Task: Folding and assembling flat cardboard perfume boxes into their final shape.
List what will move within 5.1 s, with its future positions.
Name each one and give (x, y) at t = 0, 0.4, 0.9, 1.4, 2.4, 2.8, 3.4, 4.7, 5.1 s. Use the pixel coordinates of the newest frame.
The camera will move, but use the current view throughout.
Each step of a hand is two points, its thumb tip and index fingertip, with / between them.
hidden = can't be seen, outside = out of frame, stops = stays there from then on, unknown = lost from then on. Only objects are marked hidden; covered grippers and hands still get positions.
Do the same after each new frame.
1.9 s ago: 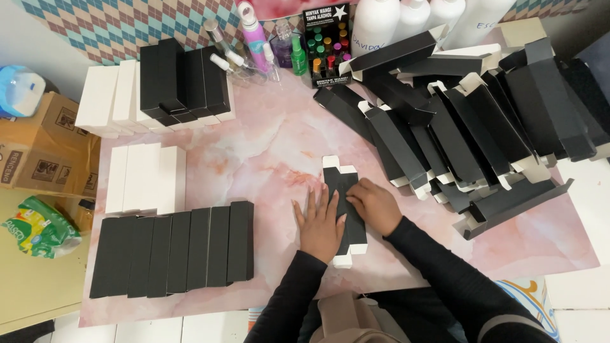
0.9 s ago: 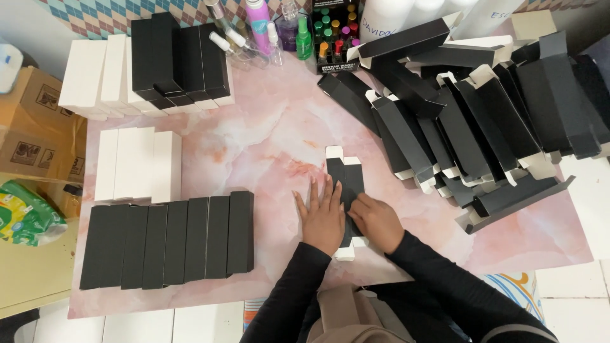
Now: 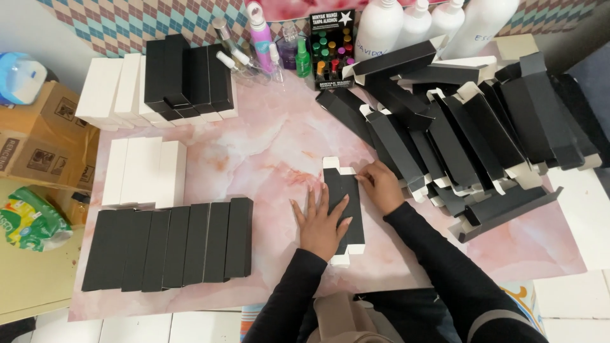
left hand: (351, 217)/(346, 197) (351, 217)/(346, 196) (351, 216)/(346, 197) (351, 216)/(347, 197) (347, 214)/(338, 190) (338, 208)/(331, 189) (352, 209)/(348, 185) (348, 209)/(345, 186) (346, 207)/(332, 182)
right hand: (358, 176)/(360, 177) (357, 176)/(363, 178) (366, 205)/(368, 207) (361, 201)/(365, 203) (364, 228)/(365, 223) (356, 214)/(363, 187) (353, 215)/(347, 214) (356, 250)/(361, 252) (351, 207)/(354, 189)

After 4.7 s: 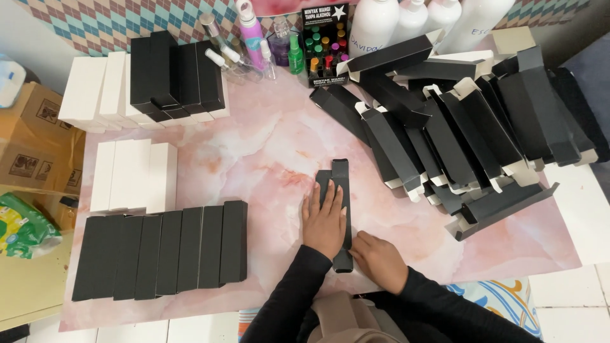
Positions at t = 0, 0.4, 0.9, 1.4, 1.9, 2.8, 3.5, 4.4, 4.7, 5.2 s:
black cardboard perfume box: (336, 215) (338, 217) (333, 200) (331, 200) (335, 208) (326, 164) (332, 186) (336, 204) stops
left hand: (344, 210)/(340, 187) (343, 209)/(327, 184) (327, 169)/(320, 152) (327, 169)/(319, 150) (327, 168)/(329, 164) (309, 169)/(310, 156) (329, 174)/(327, 162) (333, 175)/(329, 163) (330, 173)/(324, 152) (331, 168)/(331, 164)
right hand: (353, 251)/(358, 253) (347, 208)/(350, 190) (336, 175)/(335, 155) (334, 171)/(333, 154) (337, 164)/(335, 163) (355, 154)/(364, 152) (342, 166)/(340, 144) (340, 165)/(340, 159) (338, 165)/(337, 153) (338, 165)/(337, 161)

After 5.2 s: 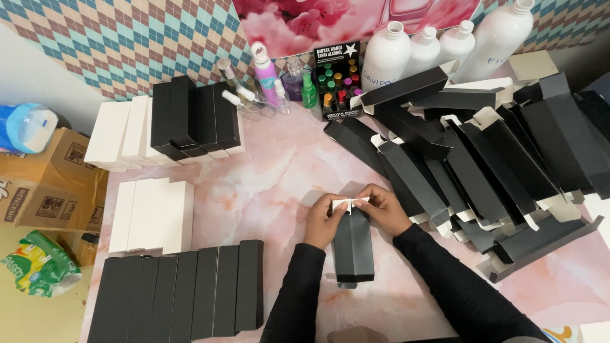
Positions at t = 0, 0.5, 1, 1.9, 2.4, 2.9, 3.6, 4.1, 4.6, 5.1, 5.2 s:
black cardboard perfume box: (353, 242) (353, 249) (345, 249) (355, 215) (351, 213) (346, 204) (335, 216) (342, 234) (348, 215) (345, 240) (347, 253)
left hand: (346, 204)/(346, 200) (344, 203)/(347, 207) (334, 199)/(335, 209) (347, 205)/(351, 192) (349, 209)/(354, 203) (342, 206)/(344, 196) (330, 198)/(328, 199) (337, 204)/(335, 203) (350, 209)/(346, 200) (335, 232)/(329, 202) (338, 246)/(333, 215)
right hand: (354, 201)/(353, 196) (350, 204)/(350, 207) (352, 204)/(355, 206) (362, 205)/(373, 201) (358, 201)/(371, 179) (357, 199)/(364, 211) (343, 215)/(360, 225) (349, 209)/(363, 222) (363, 190)/(367, 206) (357, 224)/(358, 196) (356, 244)/(360, 209)

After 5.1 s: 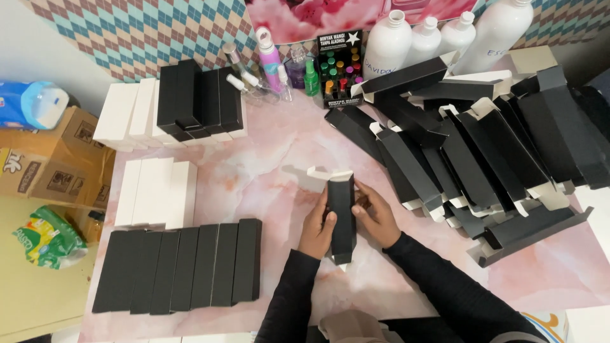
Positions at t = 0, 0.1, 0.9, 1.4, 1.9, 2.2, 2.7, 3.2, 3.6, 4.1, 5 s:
black cardboard perfume box: (341, 219) (342, 231) (371, 250) (368, 255) stops
left hand: (331, 210)/(327, 182) (334, 223)/(330, 194) (358, 260)/(350, 245) (367, 273)/(369, 253) (371, 271)/(358, 256) (370, 269)/(373, 262) (370, 270)/(372, 261) (368, 270)/(370, 261) (366, 270)/(370, 261) (363, 267)/(366, 263) (363, 270)/(363, 249)
right hand: (353, 205)/(355, 178) (351, 223)/(356, 190) (380, 262)/(392, 248) (384, 270)/(376, 249) (389, 266)/(387, 259) (393, 267)/(382, 263) (388, 268)/(380, 265) (383, 269)/(379, 266) (381, 272)/(380, 268) (380, 269)/(378, 272) (373, 276)/(372, 247)

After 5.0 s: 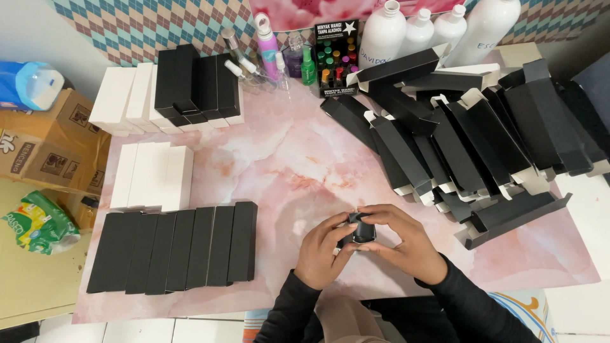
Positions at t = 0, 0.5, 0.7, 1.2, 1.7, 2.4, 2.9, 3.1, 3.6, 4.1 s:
black cardboard perfume box: (358, 231) (358, 231) (357, 229) (364, 203) (335, 220) (363, 234) (351, 225) (345, 223) (343, 219) (345, 214)
left hand: (353, 244)/(353, 224) (353, 242)/(352, 226) (349, 242)/(352, 232) (347, 239)/(338, 231) (342, 237)/(331, 207) (365, 252)/(366, 228) (354, 240)/(347, 217) (343, 234)/(332, 210) (343, 232)/(340, 217) (344, 229)/(341, 215)
right hand: (362, 248)/(361, 221) (359, 245)/(366, 226) (364, 241)/(359, 236) (386, 224)/(394, 219) (354, 250)/(350, 212) (374, 205)/(361, 203) (346, 223)/(360, 213) (340, 247)/(347, 222) (350, 224)/(349, 225) (364, 224)/(353, 220)

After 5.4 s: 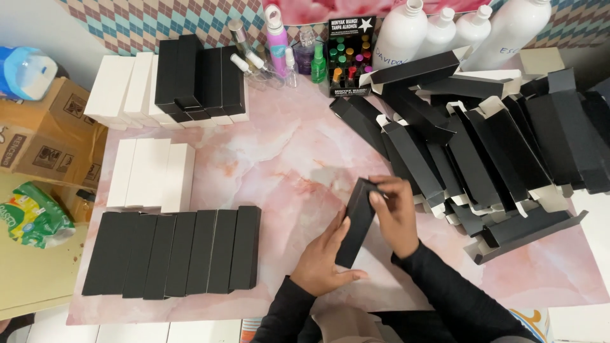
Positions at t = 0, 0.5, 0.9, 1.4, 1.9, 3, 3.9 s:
left hand: (365, 276)/(348, 216) (354, 264)/(348, 228) (349, 259)/(337, 221) (350, 259)/(351, 228) (354, 262)/(334, 216) (355, 263)/(353, 227) (355, 264)/(357, 233)
right hand: (375, 195)/(380, 190) (347, 179)/(352, 184) (348, 228)/(354, 176) (349, 181)/(358, 175) (341, 228)/(344, 183) (348, 190)/(356, 180) (355, 182)/(358, 179)

